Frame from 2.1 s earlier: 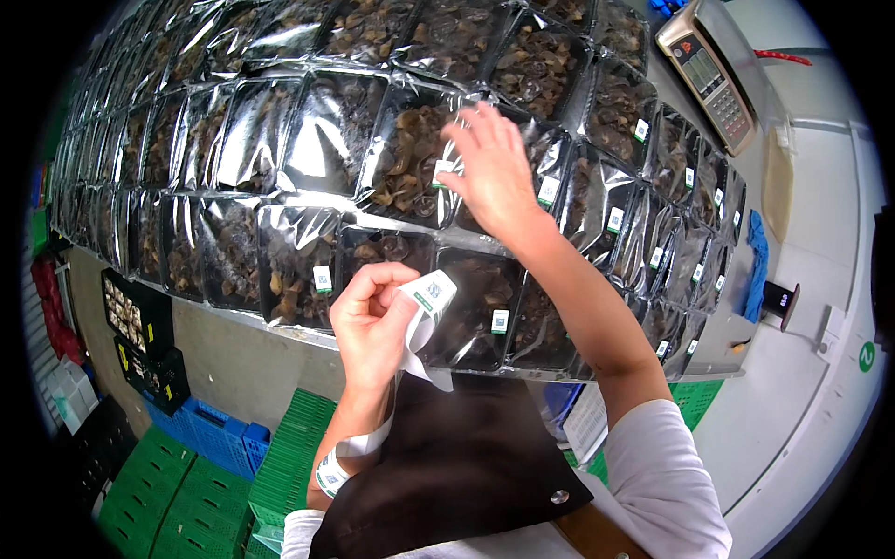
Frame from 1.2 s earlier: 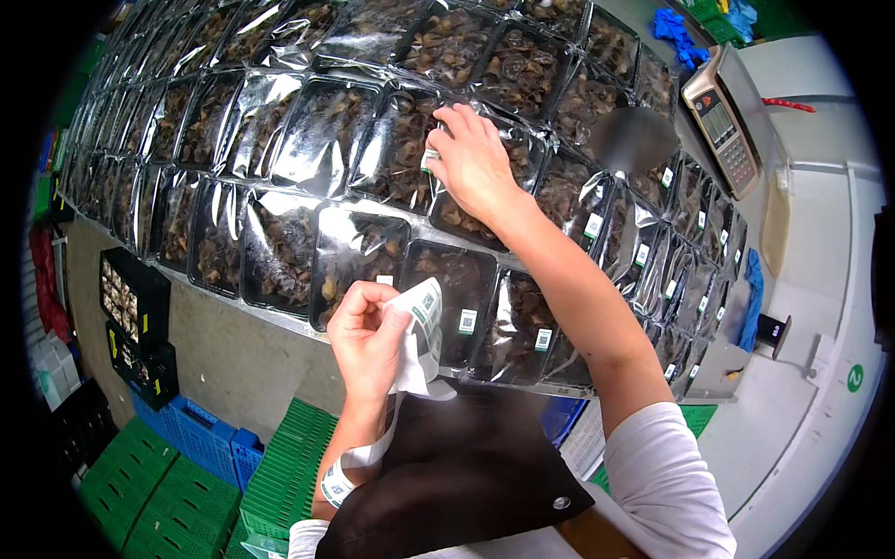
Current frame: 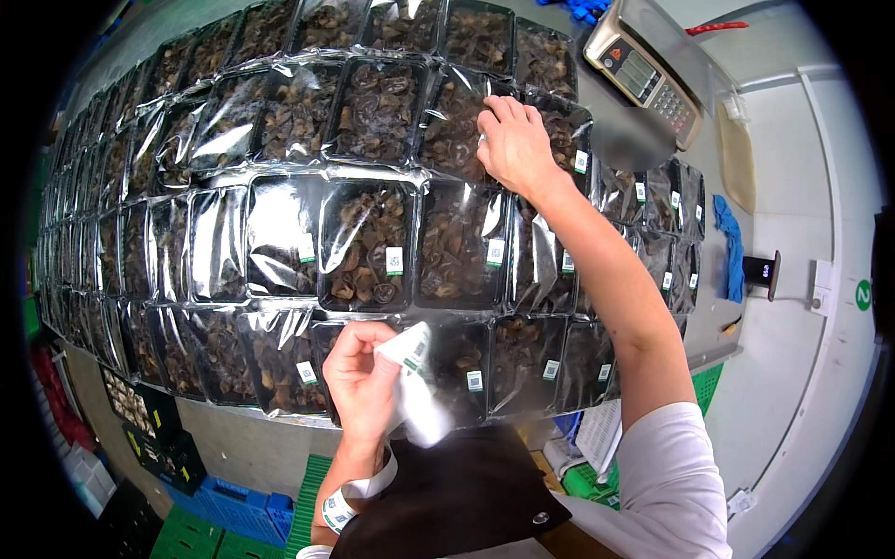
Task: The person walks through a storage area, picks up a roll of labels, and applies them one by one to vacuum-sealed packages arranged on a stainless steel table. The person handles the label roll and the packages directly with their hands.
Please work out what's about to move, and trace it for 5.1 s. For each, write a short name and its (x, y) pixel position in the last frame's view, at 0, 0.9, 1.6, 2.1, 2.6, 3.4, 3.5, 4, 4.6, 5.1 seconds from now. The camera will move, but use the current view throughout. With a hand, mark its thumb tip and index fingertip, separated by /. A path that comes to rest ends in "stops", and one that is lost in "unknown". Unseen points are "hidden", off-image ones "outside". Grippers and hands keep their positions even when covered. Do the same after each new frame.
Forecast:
strip of white and green labels: (411, 370) (376, 365) (357, 369) (345, 361) (330, 360) (335, 360) (335, 359) (330, 360) (343, 359) (342, 348)
small QR code label: hidden (398, 155) (400, 122) stops
small QR code label: hidden hidden (346, 337) (304, 282) (324, 117) (314, 120) stops
small QR code label: hidden hidden hidden hidden hidden (357, 36) (359, 17) (349, 25) stops
small QR code label: hidden hidden hidden hidden hidden hidden hidden hidden (356, 137) (433, 25)
left hand: (399, 344)/(393, 341) (366, 327)/(355, 333) (346, 327)/(333, 323) (323, 333)/(325, 328) (315, 332)/(312, 317) (323, 327)/(315, 333) (323, 332)/(315, 338) (320, 327)/(308, 317) (330, 328)/(324, 331) (329, 322)/(322, 322)
right hand: (489, 138)/(488, 117) (410, 158)/(415, 148) (357, 323)/(343, 291) (314, 263)/(312, 250) (325, 122)/(321, 90) (361, 45)/(361, 33) (364, 22)/(361, 12) (326, 87)/(328, 69) (377, 130)/(377, 122) (436, 26)/(440, 1)

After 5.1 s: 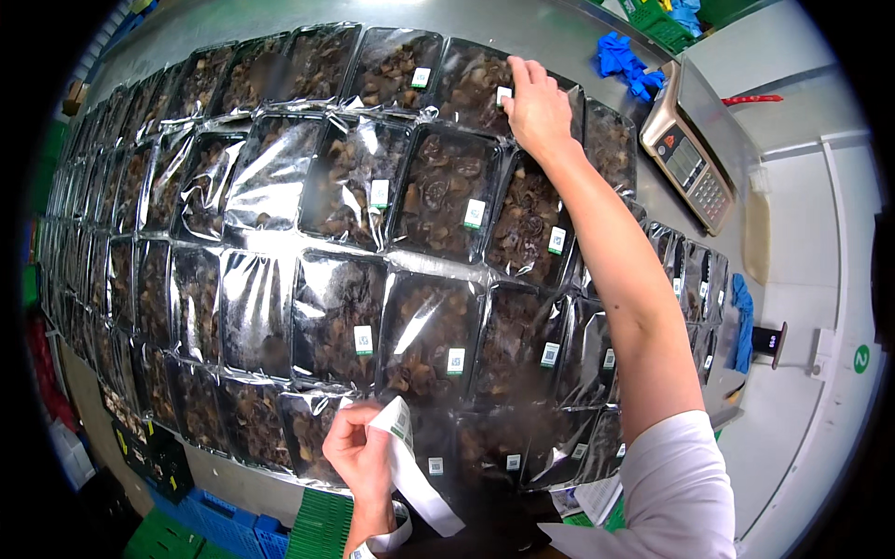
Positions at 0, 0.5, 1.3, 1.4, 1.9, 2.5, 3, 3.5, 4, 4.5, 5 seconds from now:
strip of white and green labels: (400, 444) (408, 446) (425, 442) (426, 445) (451, 446) (450, 454) (429, 490) (293, 555) (264, 553) (253, 527) (234, 499)
small QR code label: hidden (404, 411) (575, 127) (568, 128) (568, 128) (568, 128) (568, 128) hidden hidden hidden hidden
small QR code label: hidden hidden hidden hidden (483, 414) (623, 160) (636, 222) hidden hidden hidden hidden
small QR code label: hidden hidden hidden hidden hidden hidden hidden (285, 537) (281, 408) (235, 480) hidden
small QR code label: hidden hidden hidden hidden hidden hidden hidden hidden hidden (245, 500) (207, 455)
left hand: (386, 418)/(380, 418) (402, 409)/(398, 414) (414, 410)/(409, 401) (413, 413)/(407, 399) (435, 416)/(423, 423) (439, 425)/(425, 433) (414, 468)/(409, 461) (284, 530)/(283, 532) (252, 538)/(247, 535) (242, 495)/(239, 497) (217, 478)/(215, 481)
right hand: (506, 97)/(514, 69) (423, 414)/(411, 393) (579, 139)/(583, 107) (543, 206)/(543, 177) (476, 411)/(471, 396) (620, 154)/(623, 147) (465, 440)/(446, 401) (289, 541)/(280, 534) (286, 430)/(274, 415) (242, 511)/(235, 499) (205, 459)/(206, 450)

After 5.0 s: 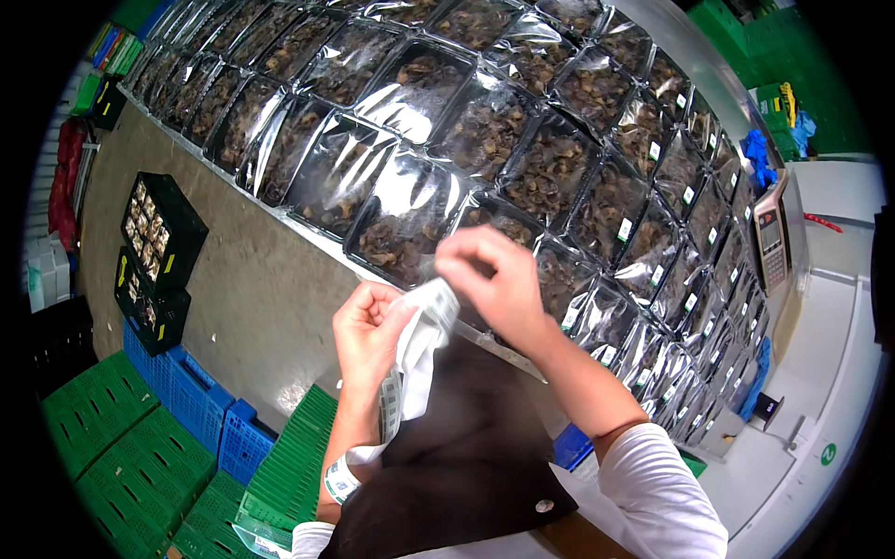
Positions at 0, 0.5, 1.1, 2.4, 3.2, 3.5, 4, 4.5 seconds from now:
strip of white and green labels: (420, 335) (386, 304) (327, 288) (298, 284) (298, 279) (289, 275) (263, 263) (234, 248)
small QR code label: (431, 266) (428, 231) (428, 231) hidden hidden hidden hidden hidden
small QR code label: hidden hidden hidden (371, 178) (354, 193) stops
small QR code label: hidden hidden hidden hidden hidden (297, 248) (309, 154) hidden
left hand: (410, 302)/(399, 305) (394, 270)/(390, 248) (330, 257)/(321, 257) (303, 252)/(291, 253) (300, 243)/(290, 230) (295, 249)/(287, 238) (260, 237)/(254, 236) (243, 221)/(234, 211)
right hand: (444, 265)/(448, 256) (438, 239)/(440, 205) (342, 251)/(344, 235) (363, 199)/(359, 167) (336, 211)/(342, 171) (301, 237)/(300, 219) (308, 153)/(306, 127) (238, 212)/(235, 197)

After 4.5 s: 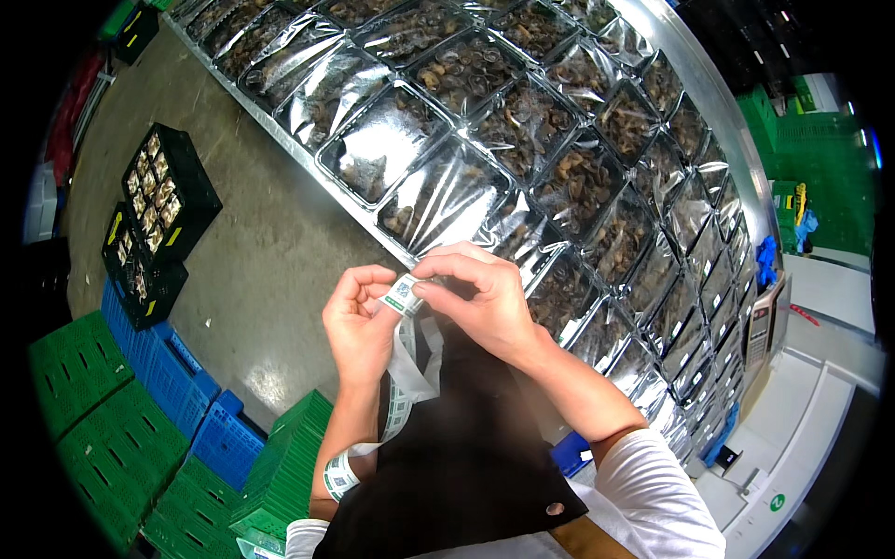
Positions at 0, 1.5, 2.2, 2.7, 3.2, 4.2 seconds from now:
strip of white and green labels: (406, 328) (429, 296) (481, 290) (495, 301) (520, 322) (570, 354)
small QR code label: (401, 293) (398, 160) stops
small QR code label: hidden hidden (532, 185) (540, 146) stops
small QR code label: hidden hidden hidden hidden (581, 248) (627, 218)
left hand: (405, 291)/(391, 275) (427, 267)/(425, 257) (484, 260)/(478, 250) (492, 269)/(489, 264) (530, 292)/(527, 279) (577, 324)/(577, 311)
right hand: (423, 292)/(420, 272) (481, 94)/(492, 76) (539, 188)/(547, 183) (542, 162)/(556, 130) (587, 256)/(592, 246) (617, 308)/(623, 296)

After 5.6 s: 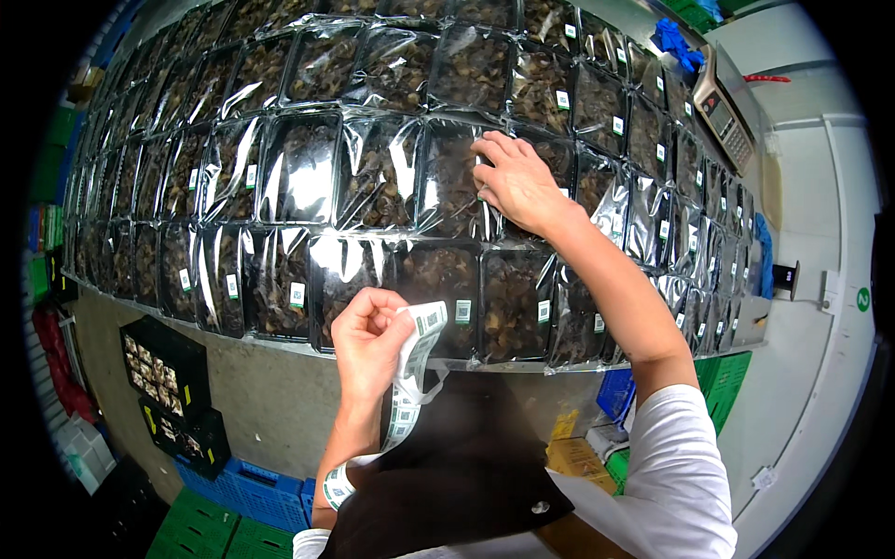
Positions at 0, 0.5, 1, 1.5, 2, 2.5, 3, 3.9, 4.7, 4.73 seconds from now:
strip of white and green labels: (417, 349) (429, 332) (423, 314) (421, 292) (424, 308) (403, 302) (346, 294) (283, 250) (242, 261) (243, 262)
small QR code label: hidden hidden hidden (412, 254) (496, 77) (491, 81) stops
small QR code label: hidden hidden hidden hidden hidden hidden hidden (286, 220) (328, 84) (331, 76)
left hand: (411, 311)/(403, 308) (423, 290)/(413, 275) (406, 276)/(402, 275) (405, 262)/(396, 263) (410, 279)/(405, 276) (384, 263)/(372, 246) (336, 254)/(330, 248) (287, 222)/(281, 213) (241, 227)/(238, 216) (241, 227)/(237, 216)
right hand: (485, 193)/(486, 181) (446, 304)/(440, 279) (462, 192)/(454, 171) (426, 256)/(415, 247) (499, 82)/(504, 71) (424, 223)/(415, 209) (430, 75)/(430, 62) (289, 204)/(292, 191) (329, 88)/(328, 73) (335, 79)/(334, 64)

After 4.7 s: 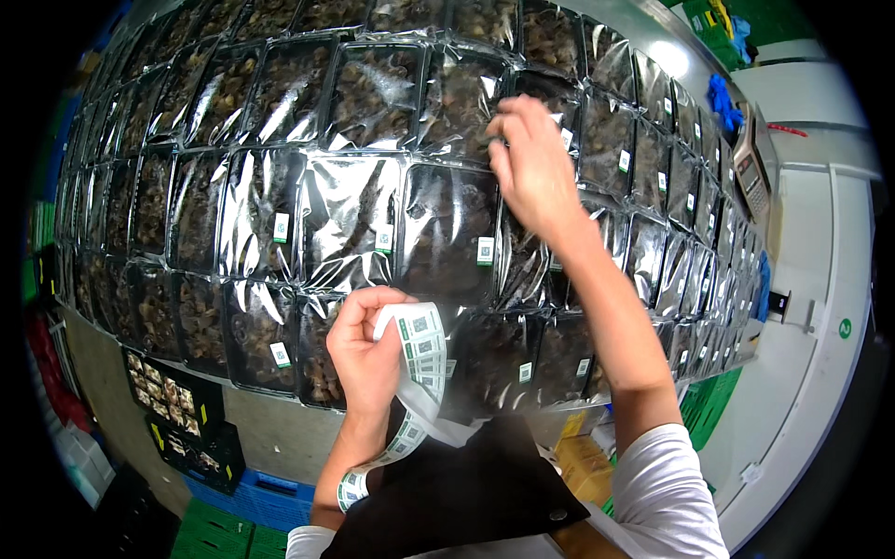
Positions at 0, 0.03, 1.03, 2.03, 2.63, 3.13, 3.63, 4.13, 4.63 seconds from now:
strip of white and green labels: (421, 356) (421, 357) (393, 342) (371, 338) (339, 350) (330, 355) (319, 335) (313, 255) (301, 247)
small QR code label: (496, 137) (498, 126) (492, 111) stops
small QR code label: hidden hidden (406, 222) (404, 92) (404, 92) (404, 92) (404, 92) (404, 92) hidden
small QR code label: hidden hidden hidden (360, 300) (332, 102) (319, 90) (312, 99) stops
small QR code label: hidden hidden hidden hidden hidden hidden hidden (292, 210) (308, 75)
left hand: (406, 311)/(401, 297) (405, 311)/(399, 297) (373, 299)/(364, 289) (343, 296)/(328, 287) (311, 310)/(307, 309) (308, 312)/(303, 314) (294, 294)/(283, 283) (289, 207)/(276, 207) (271, 208)/(265, 195)
right hand: (501, 144)/(502, 125) (507, 134)/(509, 116) (413, 225)/(411, 203) (363, 295)/(360, 277) (327, 107)/(332, 94) (325, 91)/(313, 72) (292, 124)/(295, 96) (309, 209)/(305, 188) (323, 70)/(324, 66)

